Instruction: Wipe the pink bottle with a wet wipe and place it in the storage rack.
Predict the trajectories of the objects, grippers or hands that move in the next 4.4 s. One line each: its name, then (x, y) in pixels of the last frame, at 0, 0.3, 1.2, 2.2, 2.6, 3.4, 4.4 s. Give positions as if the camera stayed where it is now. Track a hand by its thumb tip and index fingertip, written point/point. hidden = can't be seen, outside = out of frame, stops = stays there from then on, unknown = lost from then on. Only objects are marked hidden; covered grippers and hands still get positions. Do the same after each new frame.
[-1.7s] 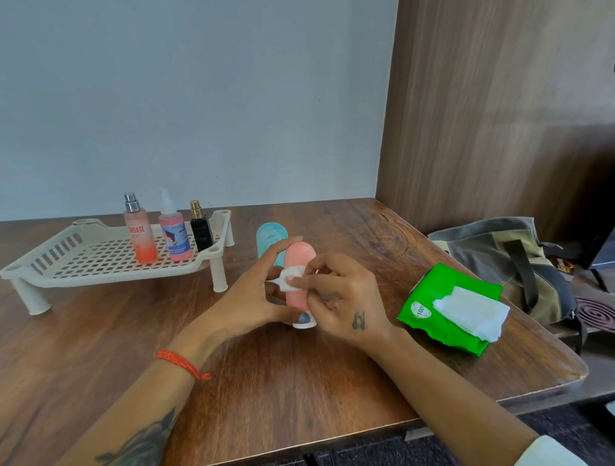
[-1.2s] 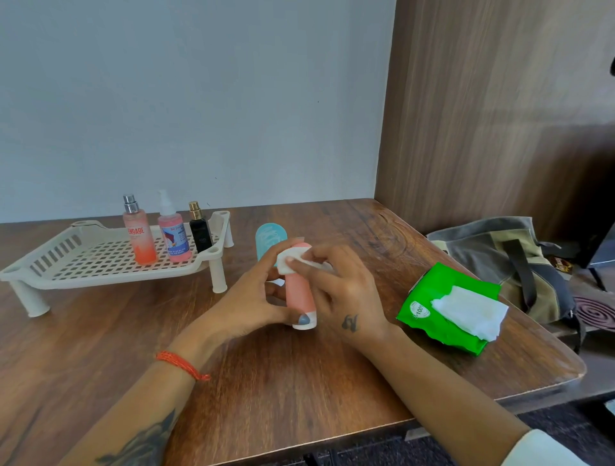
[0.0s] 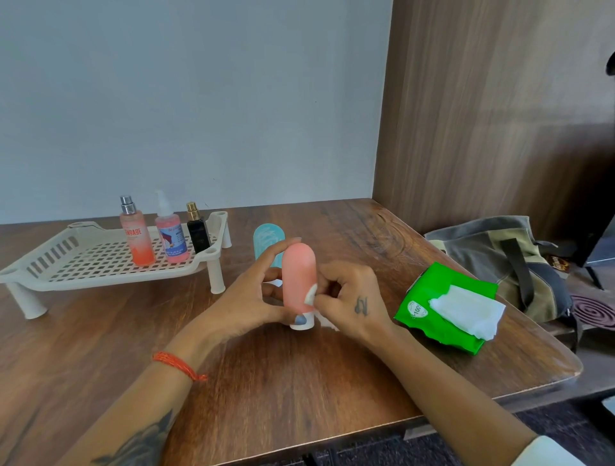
small crumpled wet wipe: (313, 299) (310, 247) (314, 297) (305, 300) (332, 278) (329, 255) (290, 259)
right hand: (318, 293)/(325, 300) (322, 253)/(318, 241) (327, 279)/(320, 291) (319, 295)/(308, 298) (338, 268)/(330, 274) (331, 249)/(334, 236) (302, 277)/(291, 249)

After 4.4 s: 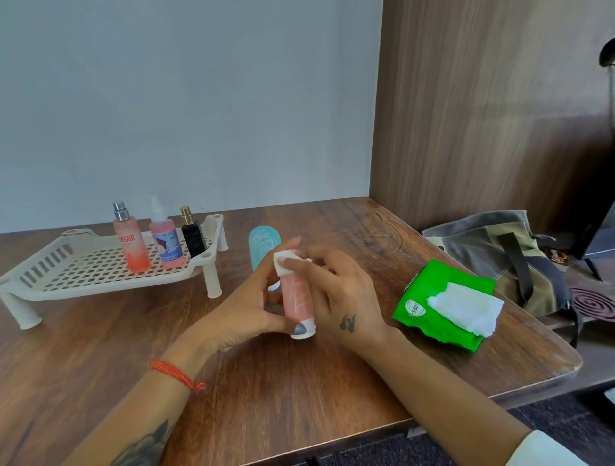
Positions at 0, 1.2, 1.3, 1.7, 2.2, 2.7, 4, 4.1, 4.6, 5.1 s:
pink squeeze bottle: (297, 293) (288, 275) (291, 288) (293, 290) (292, 289) (287, 278) (290, 280) (292, 285) (292, 294) (295, 292)
small crumpled wet wipe: (285, 261) (283, 297) (295, 290) (313, 273) (310, 293) (284, 304) (284, 299) (289, 306) (279, 277) (287, 257)
right hand: (297, 279)/(286, 251) (305, 295)/(291, 284) (306, 291)/(298, 281) (310, 267)/(312, 267) (313, 292)/(314, 291) (299, 309)/(290, 301) (298, 293)/(284, 291) (300, 297)/(289, 300) (301, 283)/(281, 271) (303, 270)/(294, 248)

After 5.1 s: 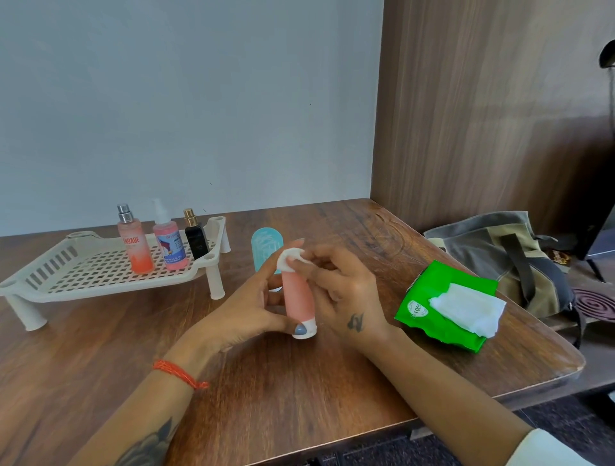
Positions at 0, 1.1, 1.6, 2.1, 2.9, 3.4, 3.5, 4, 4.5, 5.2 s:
pink squeeze bottle: (298, 293) (297, 294) (297, 292) (294, 287) (288, 275) (275, 256) (272, 256) (276, 256) (274, 254) (264, 248)
small crumpled wet wipe: (290, 258) (293, 277) (307, 259) (292, 308) (311, 282) (296, 282) (300, 276) (315, 277) (315, 271) (308, 280)
left hand: (308, 328)/(305, 239) (308, 327)/(303, 239) (309, 327)/(303, 240) (306, 327)/(300, 238) (311, 316)/(287, 227) (290, 277)/(263, 219) (288, 279)/(260, 219) (295, 285)/(259, 216) (291, 279)/(255, 214) (290, 276)/(249, 207)
right hand: (306, 271)/(296, 250) (308, 277)/(297, 269) (318, 264)/(307, 252) (307, 302)/(293, 304) (317, 283)/(309, 276) (314, 281)/(297, 282) (314, 274)/(301, 272) (309, 297)/(303, 274) (312, 275)/(312, 268) (308, 289)/(303, 279)

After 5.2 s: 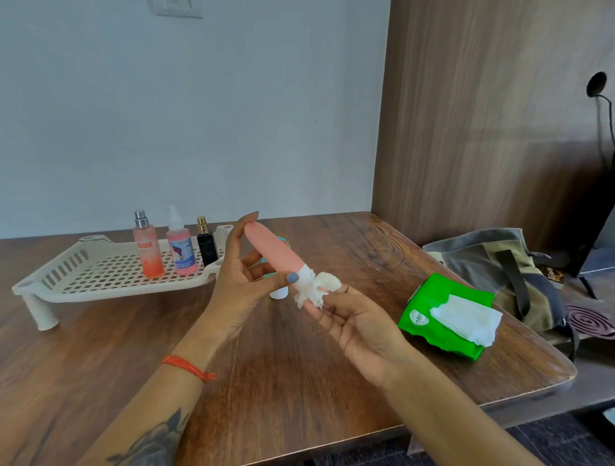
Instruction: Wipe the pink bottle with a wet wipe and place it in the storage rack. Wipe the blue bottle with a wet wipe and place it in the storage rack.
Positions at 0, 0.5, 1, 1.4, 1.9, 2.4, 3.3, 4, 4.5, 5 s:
pink squeeze bottle: (278, 256) (286, 268) (290, 273) (219, 236) (93, 187) (107, 231) (109, 247) stops
blue squeeze bottle: (272, 266) (272, 266) (272, 266) (272, 266) (272, 266) (272, 266) (272, 266) (272, 266) (276, 265) (284, 278)
small crumpled wet wipe: (316, 287) (320, 304) (323, 309) stops
left hand: (302, 282)/(263, 217) (311, 291)/(273, 216) (315, 298)/(271, 218) (168, 214)/(165, 194) (58, 213)/(77, 211) (57, 230)/(79, 234) (56, 227)/(83, 229) (239, 224)/(212, 188) (291, 278)/(254, 230) (300, 306)/(267, 236)
right hand: (316, 295)/(312, 286) (316, 299)/(320, 295) (277, 253)/(286, 246) (214, 221)/(218, 208) (96, 177)/(97, 159) (104, 223)/(105, 208) (103, 230)/(102, 210) (236, 211)/(242, 184) (274, 271)/(279, 246) (288, 274)/(287, 262)

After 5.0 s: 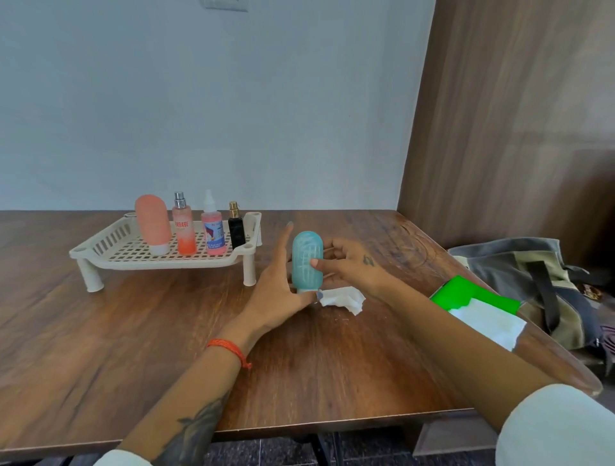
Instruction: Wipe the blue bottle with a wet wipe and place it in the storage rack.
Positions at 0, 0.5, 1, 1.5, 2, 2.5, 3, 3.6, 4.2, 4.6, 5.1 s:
small crumpled wet wipe: (343, 299) (338, 300) (311, 242) (311, 245) (327, 243) (330, 245) (323, 249) (301, 266) (298, 276) (326, 270) (308, 275)
left hand: (321, 294)/(295, 224) (324, 302)/(306, 231) (331, 303)/(304, 230) (334, 304)/(308, 233) (336, 304)/(309, 229) (336, 305)/(311, 230) (333, 302)/(306, 228) (326, 300)/(303, 230) (321, 296)/(297, 228) (328, 295)/(295, 224) (325, 292)/(296, 226)
right hand: (311, 262)/(311, 251) (338, 298)/(349, 300) (325, 250)/(315, 233) (325, 253)/(319, 237) (332, 247)/(330, 229) (334, 247)/(331, 235) (329, 255)/(325, 245) (321, 269)/(308, 262) (320, 276)/(303, 270) (326, 265)/(327, 265) (322, 275)/(312, 269)

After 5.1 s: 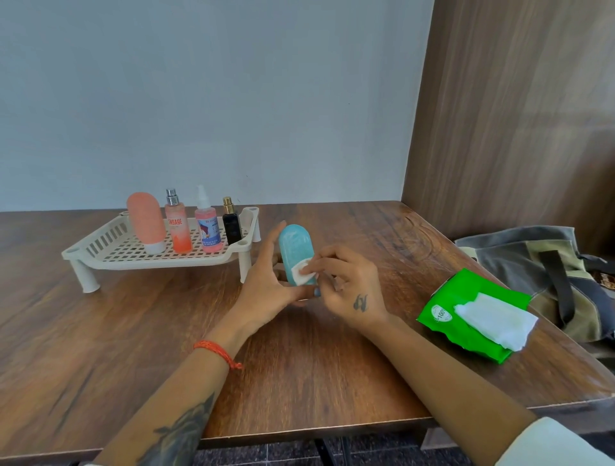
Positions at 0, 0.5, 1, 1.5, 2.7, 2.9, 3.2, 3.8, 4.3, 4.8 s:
blue squeeze bottle: (297, 259) (303, 261) (306, 267) (308, 268) (311, 271) (310, 269) (311, 271) (309, 266) (309, 273) (305, 258)
small crumpled wet wipe: (303, 272) (328, 246) (318, 262) (323, 244) (312, 253) (310, 284) (311, 250) (301, 294) (307, 238) (294, 286)
left hand: (322, 289)/(290, 221) (327, 294)/(296, 220) (324, 304)/(302, 228) (326, 305)/(304, 228) (331, 308)/(307, 227) (329, 308)/(306, 227) (331, 307)/(307, 227) (329, 302)/(309, 228) (332, 308)/(300, 229) (313, 297)/(295, 219)
right hand: (318, 272)/(308, 266) (336, 247)/(333, 241) (326, 261)/(320, 256) (332, 251)/(325, 241) (323, 256)/(314, 247) (322, 283)/(310, 277) (327, 253)/(317, 246) (310, 289)/(302, 289) (322, 248)/(312, 234) (306, 289)/(295, 294)

